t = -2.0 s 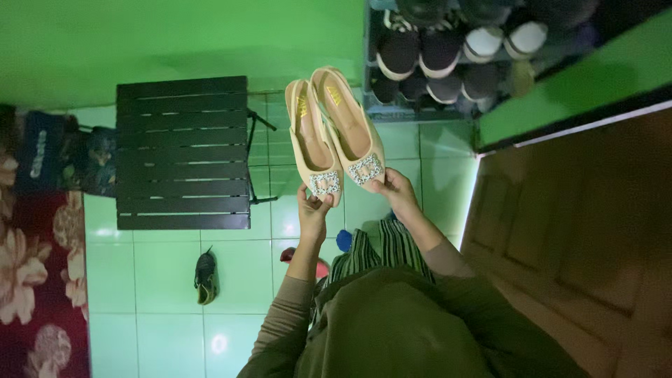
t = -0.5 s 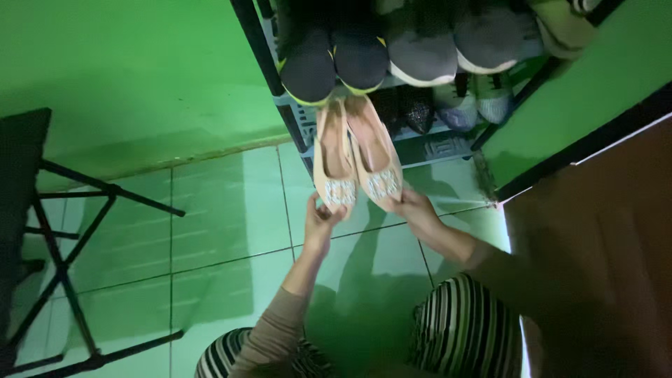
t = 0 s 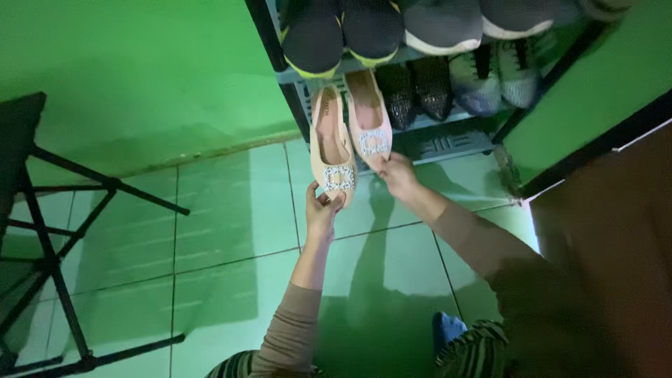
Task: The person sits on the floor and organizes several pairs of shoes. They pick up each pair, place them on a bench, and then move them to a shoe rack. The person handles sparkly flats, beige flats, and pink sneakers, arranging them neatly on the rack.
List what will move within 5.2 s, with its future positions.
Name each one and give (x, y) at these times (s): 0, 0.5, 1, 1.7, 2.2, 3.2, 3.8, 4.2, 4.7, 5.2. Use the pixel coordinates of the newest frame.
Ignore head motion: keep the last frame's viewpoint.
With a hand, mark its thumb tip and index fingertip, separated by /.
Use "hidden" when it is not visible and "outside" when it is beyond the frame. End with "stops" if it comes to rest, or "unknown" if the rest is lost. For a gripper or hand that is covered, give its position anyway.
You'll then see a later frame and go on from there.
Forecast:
beige flat with jeweled buckle: (332, 147) (329, 145) (333, 135) (332, 103) (333, 99) (324, 89) (327, 98) stops
beige flat with jeweled buckle: (369, 118) (351, 95) (356, 92) (366, 96) (368, 94) (365, 86) (364, 94) (365, 90) (362, 93) (359, 93)
left hand: (342, 196)/(322, 181) (340, 191)/(321, 178) (344, 180)/(325, 167) (342, 132)/(331, 127) (349, 133)/(336, 123) (332, 124)/(320, 111) (341, 137)/(318, 127) (341, 135)/(318, 128) (335, 136)/(316, 125) (355, 158)/(326, 134)
right hand: (380, 166)/(376, 157) (354, 127)/(353, 123) (366, 126)/(358, 133) (357, 128)/(352, 135) (377, 126)/(378, 126) (379, 119)/(379, 120) (377, 128)/(388, 118) (371, 130)/(385, 116) (367, 131)/(382, 118) (368, 143)/(368, 115)

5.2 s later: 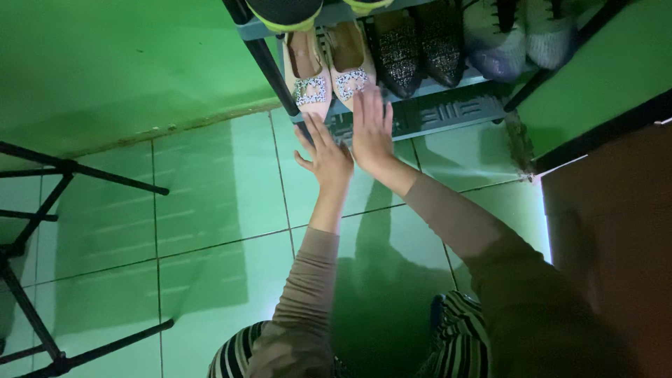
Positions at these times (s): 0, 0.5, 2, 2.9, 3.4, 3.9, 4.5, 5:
left hand: (345, 143)/(311, 115) (343, 155)/(316, 116) outside outside outside outside outside outside
right hand: (360, 126)/(360, 92) (361, 119)/(358, 88) outside outside outside outside outside outside

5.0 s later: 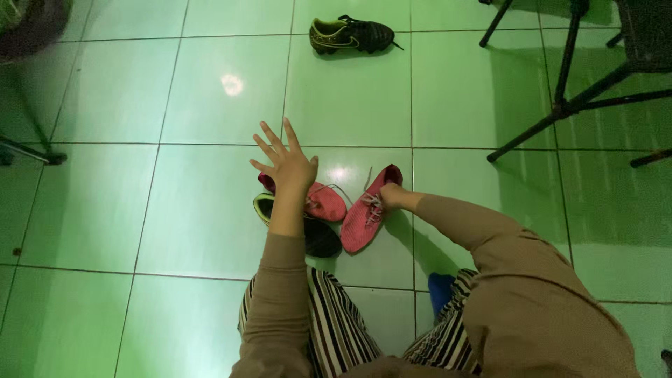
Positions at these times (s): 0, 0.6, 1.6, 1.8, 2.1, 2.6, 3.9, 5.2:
pink sneaker with gray laces: (370, 210) (437, 77) hidden hidden hidden hidden hidden hidden
pink sneaker with gray laces: (315, 198) (315, 198) (315, 198) (315, 198) (315, 198) (315, 198) (320, 193) (328, 159)
left hand: (316, 160)/(283, 119) (323, 164)/(294, 122) (312, 157)/(277, 120) (310, 158)/(271, 122) (298, 157)/(257, 123) (291, 159)/(250, 127) (288, 157)/(246, 126) (293, 154)/(249, 124)
right hand: (381, 210)/(385, 204) (431, 113)/(434, 107) (494, 8)/outside (422, 32)/(430, 13) (338, 163)/(334, 151) (304, 195)/(288, 184) (321, 194)/(319, 188) (325, 157)/(322, 150)

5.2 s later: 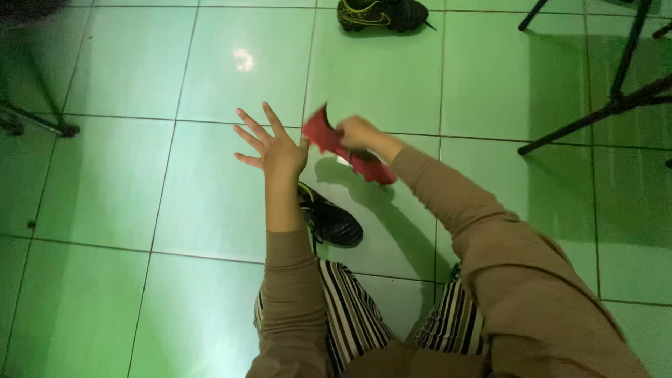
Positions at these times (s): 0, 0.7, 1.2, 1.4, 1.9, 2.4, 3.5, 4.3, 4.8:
pink sneaker with gray laces: (349, 149) (630, 175) outside outside outside hidden hidden hidden hidden
left hand: (309, 140)/(262, 105) (348, 160)/(324, 117) (402, 176)/(396, 135) (556, 127)/(562, 68) outside outside outside outside outside
right hand: (341, 141)/(338, 133) (614, 44)/(613, 50) outside outside outside outside outside outside outside

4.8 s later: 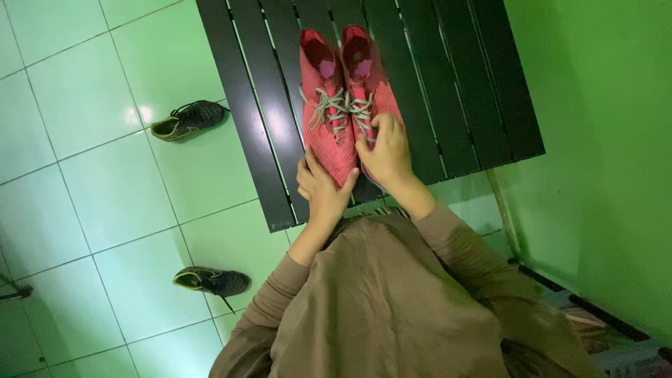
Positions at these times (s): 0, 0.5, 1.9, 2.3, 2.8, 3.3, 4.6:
pink sneaker with gray laces: (327, 108) (320, 110) (299, 153) stops
pink sneaker with gray laces: (371, 99) (366, 108) (367, 119) stops
left hand: (356, 172)/(304, 148) (352, 150)/(316, 104) (272, 86)/(276, 91) (292, 119)/(284, 93) (339, 108)/(342, 98) (336, 100)/(340, 88) (320, 75)/(333, 82)
right hand: (362, 134)/(376, 124) (353, 147)/(370, 130) (428, 98)/(427, 98) (416, 122)/(413, 112) (381, 113)/(380, 90) (381, 107)/(382, 88) (411, 85)/(403, 90)

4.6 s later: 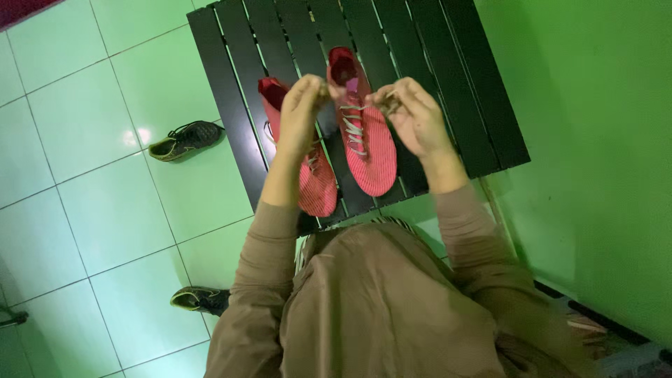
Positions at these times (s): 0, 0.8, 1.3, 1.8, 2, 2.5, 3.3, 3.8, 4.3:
left hand: (319, 81)/(332, 88) (356, 102)/(350, 99) (352, 101)/(341, 99) (344, 98)/(331, 103) (320, 112)/(309, 117) (324, 147)/(312, 136) (281, 135)/(277, 133) (228, 133)/(238, 136) (197, 168)/(173, 154)
right hand: (405, 90)/(398, 95) (363, 96)/(358, 94) (364, 105)/(365, 91) (365, 98)/(366, 95) (405, 84)/(402, 84) (413, 90)/(415, 85) (310, 141)/(317, 129) (358, 102)/(358, 100) (418, 90)/(418, 81)

